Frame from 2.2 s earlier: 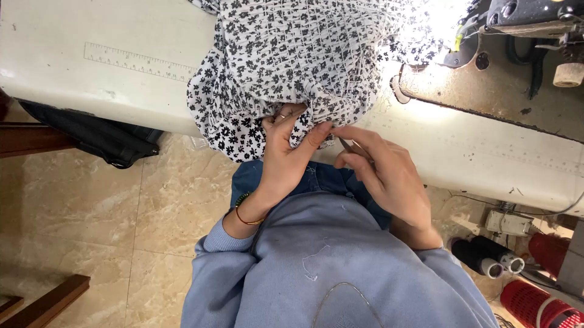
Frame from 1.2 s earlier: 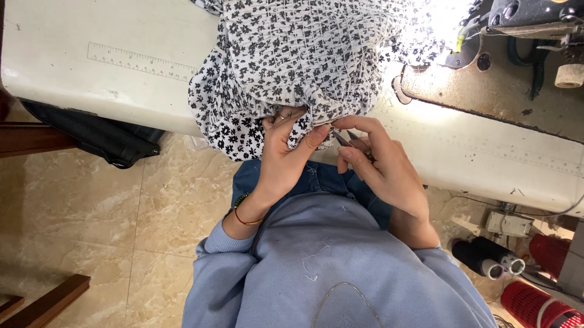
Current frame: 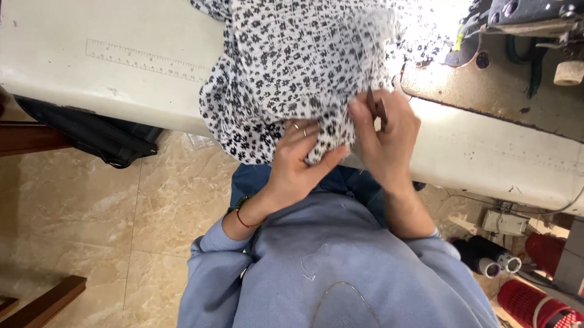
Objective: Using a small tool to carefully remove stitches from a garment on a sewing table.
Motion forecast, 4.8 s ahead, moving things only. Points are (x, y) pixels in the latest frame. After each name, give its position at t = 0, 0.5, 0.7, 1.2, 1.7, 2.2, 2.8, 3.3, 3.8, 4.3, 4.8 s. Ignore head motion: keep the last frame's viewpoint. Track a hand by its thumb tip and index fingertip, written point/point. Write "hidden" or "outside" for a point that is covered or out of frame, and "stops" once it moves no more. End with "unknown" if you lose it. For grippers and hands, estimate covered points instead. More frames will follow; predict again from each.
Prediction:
black-and-white floral garment: (306, 62) (304, 59) (304, 58) (305, 35) (312, 36) (311, 35) (312, 34) (312, 34) (306, 39) stops
small metal thread snips: (377, 109) (373, 138) (381, 146) (388, 115) (380, 97) (393, 106) (365, 90) (399, 90) (436, 89) (385, 126) (465, 94)
left hand: (353, 144)/(330, 153) (331, 133)/(326, 122) (336, 131)/(328, 112) (341, 65)/(342, 50) (359, 84)/(357, 96) (348, 83)/(350, 94) (346, 83)/(348, 91) (346, 85)/(347, 96) (334, 108)/(331, 109) (343, 110)/(341, 98) (337, 116)/(340, 98)
right hand: (353, 99)/(355, 108) (335, 127)/(343, 112) (349, 120)/(354, 123) (376, 103)/(369, 92) (369, 70)/(368, 63) (376, 104)/(379, 86) (354, 94)/(362, 93) (386, 85)/(375, 88) (429, 61)/(422, 64) (346, 103)/(360, 88) (463, 66)/(455, 72)

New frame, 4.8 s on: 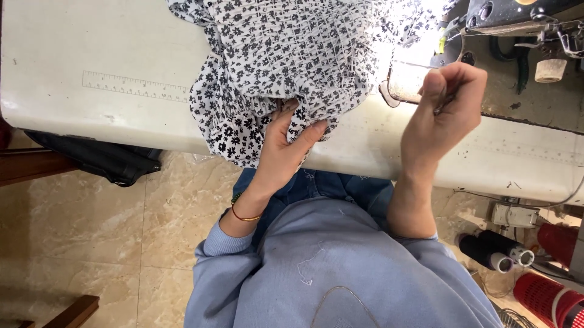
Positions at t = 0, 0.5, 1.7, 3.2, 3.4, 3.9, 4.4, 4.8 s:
black-and-white floral garment: (289, 58) (292, 59) (291, 59) (288, 60) (289, 60) (290, 62) (311, 65) (294, 60)
small metal thread snips: (446, 97) (365, 127) (355, 130) (352, 131) (352, 131) (351, 113) (301, 102) (277, 87)
left hand: (324, 126)/(326, 108) (324, 130)/(324, 120) (327, 120)/(322, 120) (326, 122)/(323, 112) (323, 124)/(322, 116) (328, 123)/(328, 119) (248, 92)/(228, 94) (253, 124)/(246, 108)
right hand: (440, 70)/(434, 75) (330, 114)/(331, 100) (351, 129)/(338, 104) (348, 132)/(335, 109) (347, 131)/(334, 110) (347, 111)/(332, 112) (288, 111)/(274, 98) (253, 87)/(241, 86)

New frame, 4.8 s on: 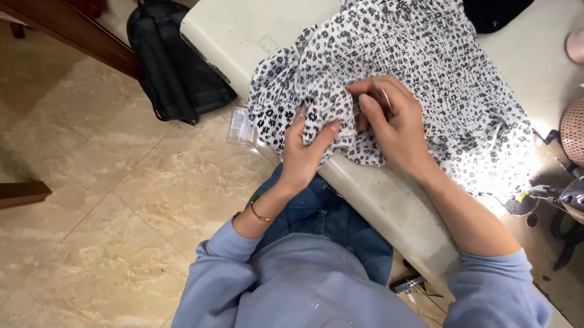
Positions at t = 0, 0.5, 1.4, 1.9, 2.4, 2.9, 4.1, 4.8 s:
black-and-white floral garment: (397, 87) (371, 77) (354, 63) (356, 60) (349, 65) (351, 64) (351, 69) (352, 71)
small metal thread snips: (384, 103) (357, 124) (427, 2) (337, 123) (377, 48) (434, 47) (369, 50) hidden
left hand: (336, 126)/(328, 110) (316, 120)/(314, 104) (283, 122)/(247, 112) (288, 139)/(263, 112) (293, 139)/(273, 114) (283, 127)/(258, 105) (281, 124)/(247, 134) (282, 123)/(268, 114)
right hand: (362, 95)/(351, 90) (323, 111)/(325, 107) outside (303, 134)/(294, 119) (345, 54)/(346, 56) outside (325, 64)/(319, 40) unknown

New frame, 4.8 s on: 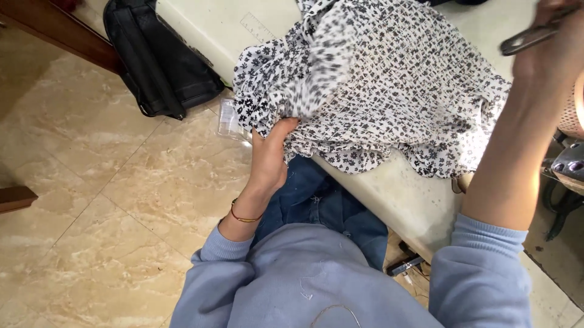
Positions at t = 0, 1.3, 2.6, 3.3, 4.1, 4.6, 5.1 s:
black-and-white floral garment: (370, 87) (374, 91) (365, 103) (366, 94) (367, 95) (368, 95) (366, 89)
small metal thread snips: hidden (462, 54) (393, 71) (529, 39) hidden hidden (393, 128)
left hand: (293, 121)/(280, 111) (302, 119)/(285, 109) (313, 118)/(265, 115) (316, 120)/(273, 111) (294, 111)/(308, 103) (286, 106)/(287, 101) (297, 121)/(280, 96)

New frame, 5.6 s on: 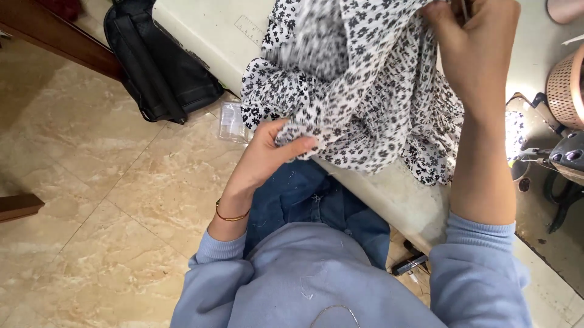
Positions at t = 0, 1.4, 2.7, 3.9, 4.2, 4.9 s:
black-and-white floral garment: (365, 91) (366, 90) (357, 91) (366, 81) stops
small metal thread snips: (464, 11) (348, 112) (372, 72) (342, 110) (338, 107) (350, 106)
left hand: (313, 142)/(315, 141) (306, 118)/(292, 87) (309, 121)/(311, 108) (303, 120)/(294, 97) (306, 121)/(302, 102) (312, 132)/(314, 120)
right hand: (435, 6)/(451, 28) (332, 110)/(314, 104) (377, 68)/(354, 61) (332, 122)/(309, 104) (326, 121)/(308, 108) (318, 122)/(329, 120)

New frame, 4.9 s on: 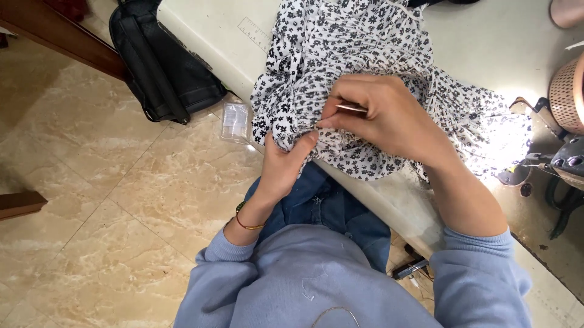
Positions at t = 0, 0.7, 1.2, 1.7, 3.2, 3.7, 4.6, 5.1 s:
black-and-white floral garment: (370, 84) (368, 95) (370, 91) (370, 96) (362, 97) (366, 92) (367, 90) (366, 95)
small metal thread snips: (352, 108) (472, 55) (349, 117) (520, 37) (405, 74) (359, 108) (342, 125) hidden
left hand: (314, 134)/(316, 122) (302, 130)/(301, 116) (303, 128)/(297, 113) (297, 120)/(277, 118) (300, 128)/(291, 108) (291, 131)/(289, 115) (306, 131)/(293, 112) (296, 130)/(287, 112)
right hand: (320, 124)/(330, 122) outside/(499, 19) (317, 119)/(322, 121) outside/(552, 17) (361, 69)/(358, 60) (330, 121)/(338, 116) (322, 123)/(323, 124) outside/(530, 9)

